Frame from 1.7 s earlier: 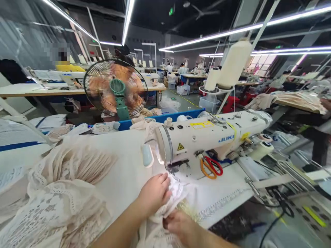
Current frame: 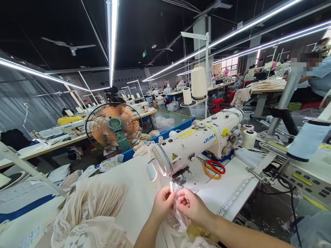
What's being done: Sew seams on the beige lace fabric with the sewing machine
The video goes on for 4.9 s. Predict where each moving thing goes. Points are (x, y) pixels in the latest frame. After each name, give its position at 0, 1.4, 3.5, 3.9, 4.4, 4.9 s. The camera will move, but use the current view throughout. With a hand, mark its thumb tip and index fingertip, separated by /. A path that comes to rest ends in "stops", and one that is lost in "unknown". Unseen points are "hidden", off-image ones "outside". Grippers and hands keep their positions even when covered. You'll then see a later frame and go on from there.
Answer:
beige lace bra: (181, 226) (195, 240) (187, 208) (190, 213) (200, 243) (197, 247)
left hand: (177, 191)/(172, 198) (184, 200)/(181, 193) (176, 199)/(179, 198) (179, 195)/(181, 195) (188, 200)/(186, 198) (187, 199)/(182, 190)
right hand: (177, 207)/(176, 200) outside/(196, 221) (227, 207)/(211, 193) (201, 193)/(194, 196) (202, 201)/(199, 206) (202, 206)/(198, 212)

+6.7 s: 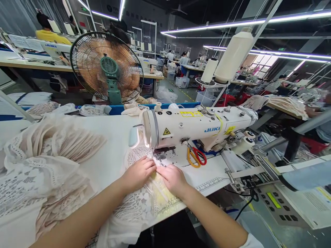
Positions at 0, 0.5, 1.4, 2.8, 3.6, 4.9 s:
beige lace bra: (139, 195) (137, 190) (138, 187) (146, 183) (148, 180) (148, 174)
left hand: (152, 172)/(157, 171) (149, 168)/(154, 168) (148, 171)/(148, 173) (150, 161)/(149, 164) (147, 159)/(149, 160) (140, 168)/(138, 148)
right hand: (161, 176)/(154, 171) (163, 177)/(156, 174) (166, 173)/(158, 172) (156, 181)/(157, 170) (156, 175)/(156, 167) (156, 172)/(155, 165)

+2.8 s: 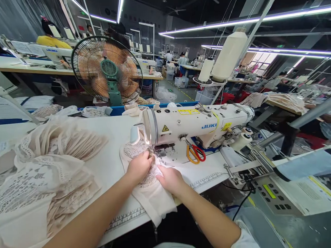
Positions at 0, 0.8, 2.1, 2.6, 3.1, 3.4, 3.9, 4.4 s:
beige lace bra: (147, 179) (149, 176) (149, 170) (150, 167) (150, 165) (147, 158) (143, 152) (141, 150)
left hand: (151, 158)/(149, 161) (148, 156)/(150, 157) (141, 165)/(139, 146) (140, 157)/(139, 144) unknown
right hand: (157, 176)/(157, 166) (157, 171)/(157, 164) (157, 168)/(156, 162) (161, 176)/(160, 170) (167, 188)/(167, 185) (169, 190)/(169, 188) (167, 183)/(165, 180) (163, 174)/(160, 169)

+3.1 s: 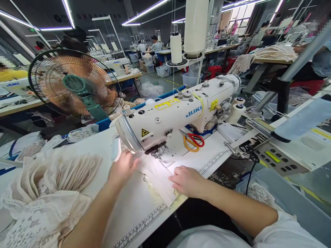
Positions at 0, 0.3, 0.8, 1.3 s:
beige lace bra: (150, 171) (145, 165) (139, 160) (136, 159)
right hand: (173, 187)/(173, 184) (176, 188)/(175, 186) (171, 182)/(170, 179) (165, 174)/(162, 170)

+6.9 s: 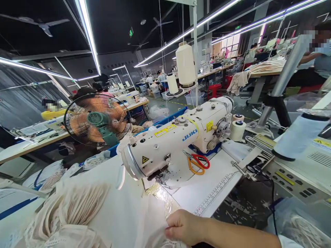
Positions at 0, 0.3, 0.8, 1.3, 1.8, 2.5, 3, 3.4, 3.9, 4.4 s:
beige lace bra: (153, 227) (153, 224) outside outside outside outside outside outside outside outside
right hand: (167, 238)/(174, 237) (168, 239)/(174, 236) (178, 224)/(185, 234) outside outside outside outside outside outside unknown

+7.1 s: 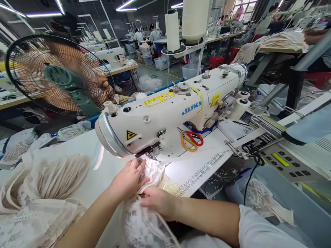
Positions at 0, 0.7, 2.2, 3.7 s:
beige lace bra: (144, 200) (140, 200) (132, 191) (144, 191)
left hand: (147, 177)/(145, 163) (152, 190)/(157, 182) (141, 166)/(146, 164) (139, 183)/(146, 167)

